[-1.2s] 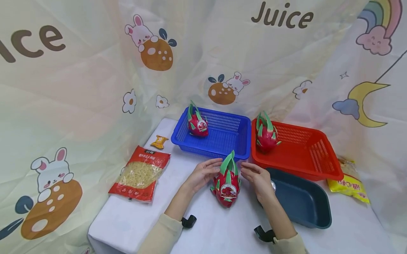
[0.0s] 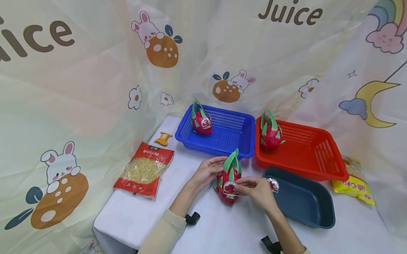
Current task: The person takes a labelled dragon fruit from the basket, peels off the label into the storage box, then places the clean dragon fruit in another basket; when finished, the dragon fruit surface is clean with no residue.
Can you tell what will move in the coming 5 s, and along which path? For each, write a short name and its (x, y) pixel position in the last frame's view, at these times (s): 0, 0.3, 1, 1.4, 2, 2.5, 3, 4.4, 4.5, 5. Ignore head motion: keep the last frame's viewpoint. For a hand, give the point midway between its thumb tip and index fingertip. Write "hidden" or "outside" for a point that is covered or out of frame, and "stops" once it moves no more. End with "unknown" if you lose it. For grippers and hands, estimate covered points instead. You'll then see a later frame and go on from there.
round red and white label: (231, 189) (230, 189) (229, 190) (229, 190) (242, 175) (260, 175) (276, 179) (288, 190) stops
right hand: (237, 186) (237, 187) (237, 187) (236, 187) (251, 173) (269, 171) (285, 174) (297, 187) stops

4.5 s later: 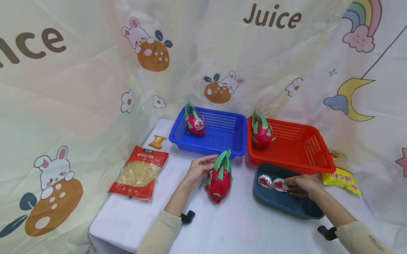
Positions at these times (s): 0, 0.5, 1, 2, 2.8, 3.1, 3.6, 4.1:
right hand: (289, 182) (290, 182) (291, 182) (293, 184) (289, 176) (277, 163) (251, 159) (236, 165)

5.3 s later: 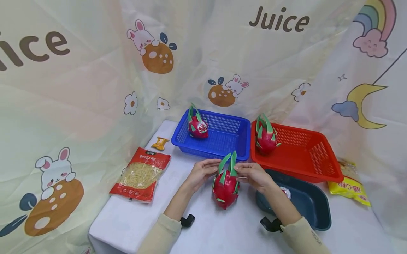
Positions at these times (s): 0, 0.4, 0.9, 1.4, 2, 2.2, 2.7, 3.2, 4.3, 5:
red dragon fruit with green tips: (226, 187) (242, 175) (270, 157) (288, 146) (296, 139) (297, 142) (292, 141) hidden (287, 143) (287, 143)
left hand: (220, 165) (223, 162) (236, 163) (247, 165) (253, 162) (253, 161) (253, 162) (252, 163) (217, 159) (199, 153)
right hand: (235, 168) (255, 156) (286, 139) (300, 128) (307, 124) (307, 126) (302, 128) unknown

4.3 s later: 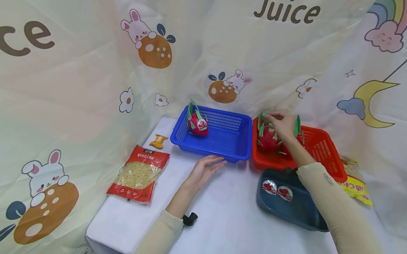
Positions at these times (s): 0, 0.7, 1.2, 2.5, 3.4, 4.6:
red dragon fruit with green tips: (198, 123) (198, 123) (198, 123) (195, 126) (201, 133) (226, 141)
left hand: (218, 158) (199, 153) (187, 150) (179, 149) (179, 149) (183, 150)
right hand: (269, 114) (225, 109) (201, 110) (191, 116) (206, 114) (239, 115)

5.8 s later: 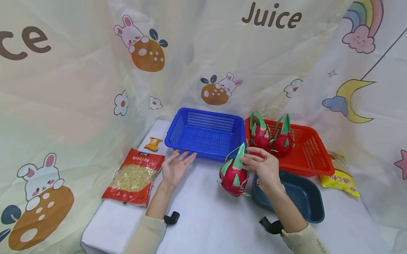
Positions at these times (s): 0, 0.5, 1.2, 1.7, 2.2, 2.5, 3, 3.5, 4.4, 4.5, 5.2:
red dragon fruit with green tips: (233, 176) (233, 184) (227, 183) (222, 183) (223, 186) (222, 185) (221, 186) (217, 186) stops
round red and white label: hidden hidden (236, 191) (228, 191) (228, 192) (228, 192) (225, 192) (222, 193) (246, 181) (253, 180) (275, 194)
left hand: (178, 153) (187, 154) (204, 161) (214, 165) (219, 167) (219, 167) (218, 167) (216, 167) stops
right hand: (248, 152) (244, 162) (232, 165) (234, 178) (234, 183) (234, 187) (232, 187) (228, 188) (254, 175) (260, 174) (282, 189)

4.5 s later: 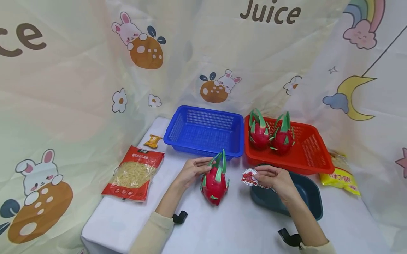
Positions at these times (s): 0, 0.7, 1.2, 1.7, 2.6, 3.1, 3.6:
round red and white label: (250, 177) (272, 191) (269, 198) (268, 200) (262, 197) stops
right hand: (258, 172) (281, 187) (279, 194) (278, 197) (278, 188) (252, 171) (232, 165)

